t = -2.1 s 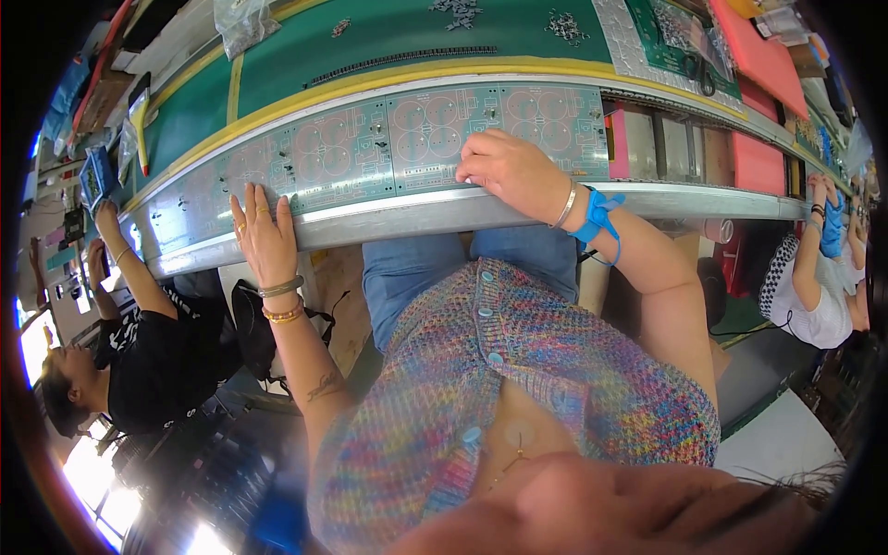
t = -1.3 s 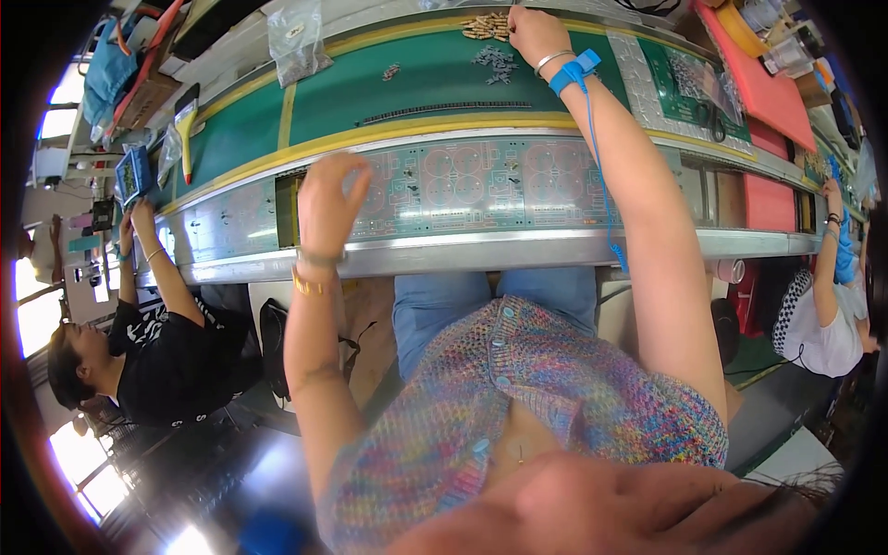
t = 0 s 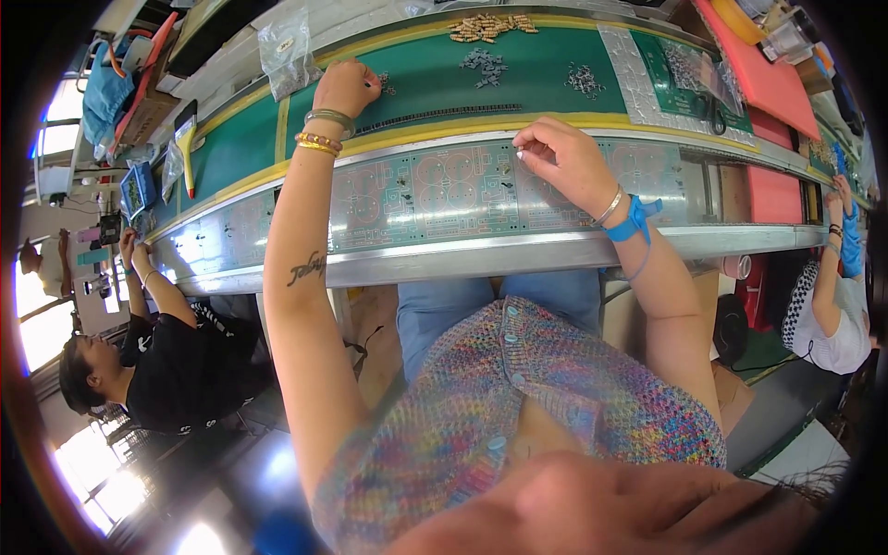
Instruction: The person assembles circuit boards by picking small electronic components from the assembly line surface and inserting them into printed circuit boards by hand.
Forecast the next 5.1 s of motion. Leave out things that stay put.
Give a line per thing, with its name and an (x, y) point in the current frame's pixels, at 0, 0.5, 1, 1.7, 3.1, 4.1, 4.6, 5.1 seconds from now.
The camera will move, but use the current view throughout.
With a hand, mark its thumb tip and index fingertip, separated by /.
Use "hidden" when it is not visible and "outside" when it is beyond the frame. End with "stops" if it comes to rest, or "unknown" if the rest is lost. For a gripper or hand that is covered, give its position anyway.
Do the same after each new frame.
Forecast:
green circuit board panel: (499, 187) (499, 187) (499, 187) (499, 187) (498, 187) (493, 186) (531, 186) (530, 193)
left hand: (375, 89)/(373, 87) (368, 87)/(363, 83) (457, 231)/(461, 222) (484, 231)/(485, 225) (357, 236)/(346, 213) (357, 241)/(351, 215) (393, 244)/(392, 215) (375, 99)/(372, 94)
right hand: (527, 158)/(522, 147) (526, 157)/(525, 148) (522, 153)/(519, 140) (519, 153)/(516, 140) (488, 226)/(486, 218) (489, 230)/(482, 227) (494, 39)/(499, 35) (499, 94)/(491, 83)

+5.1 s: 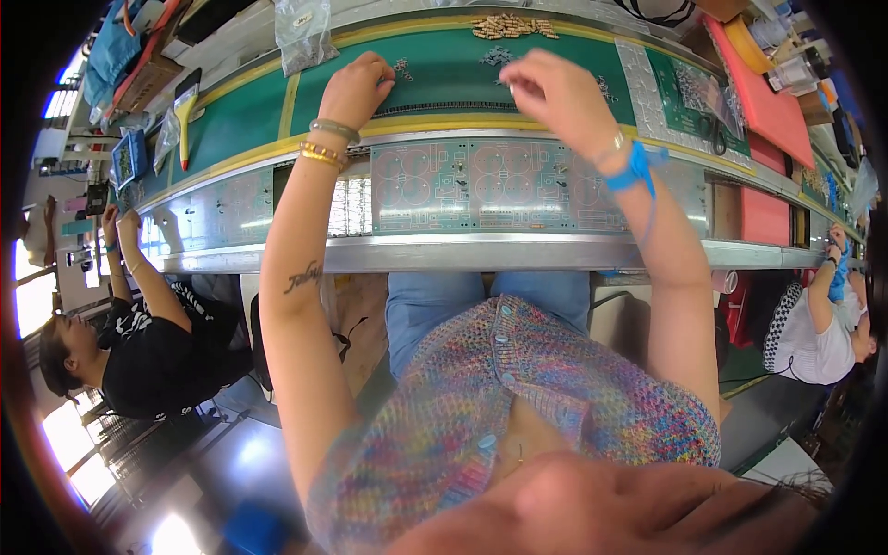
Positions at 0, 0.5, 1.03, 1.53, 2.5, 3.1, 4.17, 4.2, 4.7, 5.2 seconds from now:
green circuit board panel: (541, 185) (541, 185) (541, 185) (541, 185) (541, 185) (543, 186) (540, 180) (540, 180) (592, 183) (685, 194)
green circuit board panel: (215, 215) (215, 215) (215, 215) (215, 215) (215, 215) (215, 215) (215, 215) (215, 215) (215, 215) (231, 201)
left hand: (389, 83)/(387, 78) (393, 74)/(392, 75) (398, 161)/(405, 153) (427, 230)/(433, 221) (435, 227)/(440, 223) (376, 220)/(380, 199) (365, 213)/(367, 201) (365, 211)/(367, 200) (408, 199)/(402, 188) (309, 156)/(279, 129)
right hand: (518, 92)/(512, 81) (535, 165)/(527, 151) (530, 175)/(525, 162) (528, 175)/(522, 162) unknown

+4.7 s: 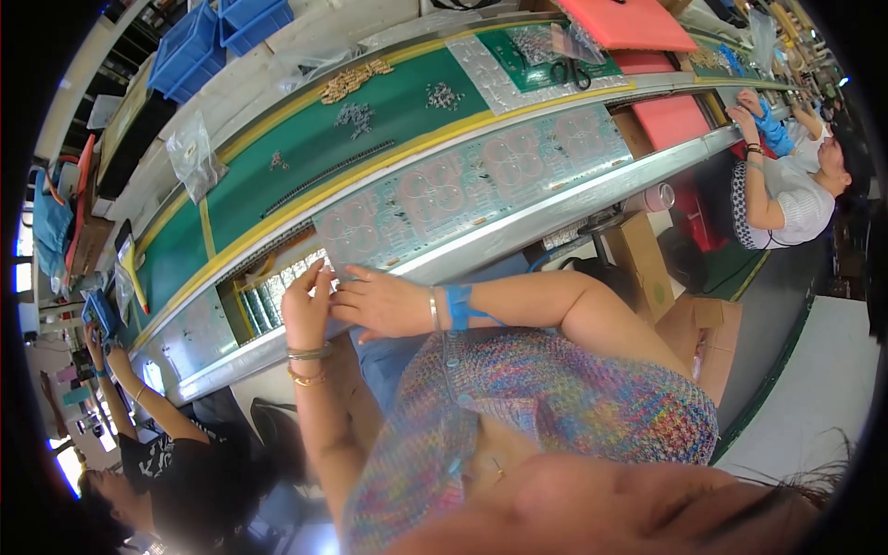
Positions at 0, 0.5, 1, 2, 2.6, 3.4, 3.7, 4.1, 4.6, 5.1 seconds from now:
green circuit board panel: (472, 183) (571, 144) (621, 132) stops
green circuit board panel: (191, 340) (193, 329) (227, 309) (292, 277) (329, 257) stops
small black electronic component: hidden hidden hidden hidden hidden (258, 221) (292, 258) (320, 278) (341, 277) (327, 288)
left hand: (328, 271)/(323, 264) (240, 267)/(208, 253) (181, 301)/(165, 300) (280, 343)/(251, 325) (319, 323)/(295, 299) (260, 230)/(256, 223) (291, 265)/(290, 254) (318, 287)/(315, 275) (337, 284)/(332, 274) (323, 298)/(320, 286)
right hand: (363, 338)/(337, 311) (462, 271)/(449, 231) (528, 219)/(528, 189) (395, 171)/(407, 164) (406, 145)/(402, 134) (483, 195)/(477, 187) (480, 194)/(475, 187) (476, 194)/(471, 187) (484, 192)/(471, 186) (414, 145)/(407, 135)

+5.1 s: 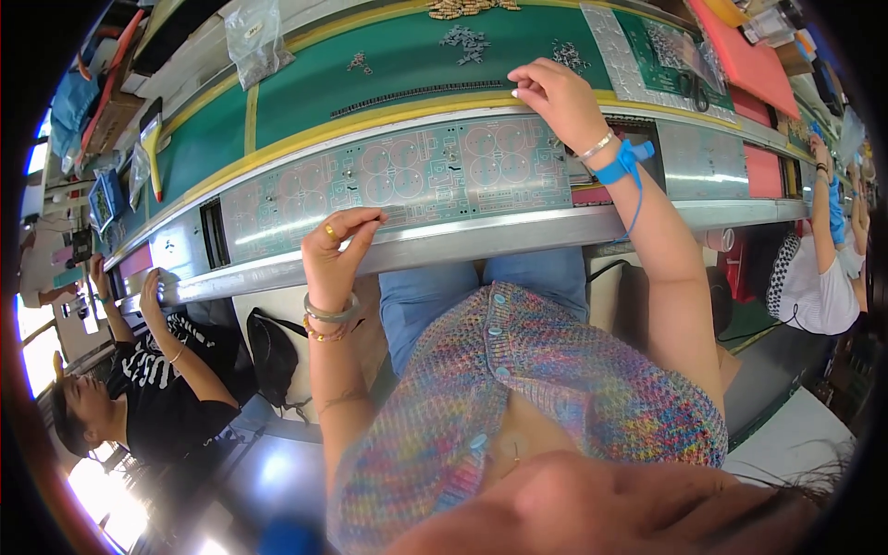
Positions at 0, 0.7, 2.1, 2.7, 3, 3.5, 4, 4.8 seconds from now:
small black electronic component: (386, 216) (357, 186) stops
small black electronic component: hidden hidden hidden (335, 113) (323, 122) (274, 206) (279, 207) hidden
left hand: (375, 225)/(376, 211) (352, 196)/(351, 184) (332, 115)/(330, 108) (332, 116)/(328, 110) (321, 128)/(316, 122) (273, 212)/(270, 203) (277, 214)/(274, 206) (287, 241)/(277, 217)
right hand: (522, 93)/(518, 80) (524, 109)/(523, 100) (501, 178)/(500, 168) (475, 174)/(473, 164) (474, 174)/(470, 166) (475, 172)/(474, 166) (496, 211)/(484, 192) (518, 211)/(507, 199)

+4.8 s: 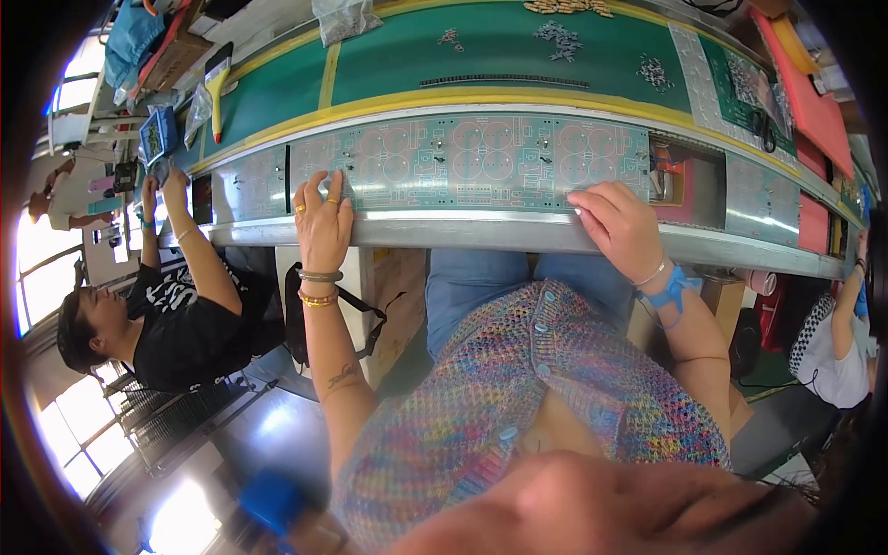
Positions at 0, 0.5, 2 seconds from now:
green circuit board panel: (469, 161) (500, 162) (480, 157)
left hand: (348, 203)/(341, 178) (587, 89)/(586, 80) (407, 178)/(406, 169)
right hand: (586, 214)/(579, 200) (584, 209)/(579, 198) (655, 116)/(653, 103)

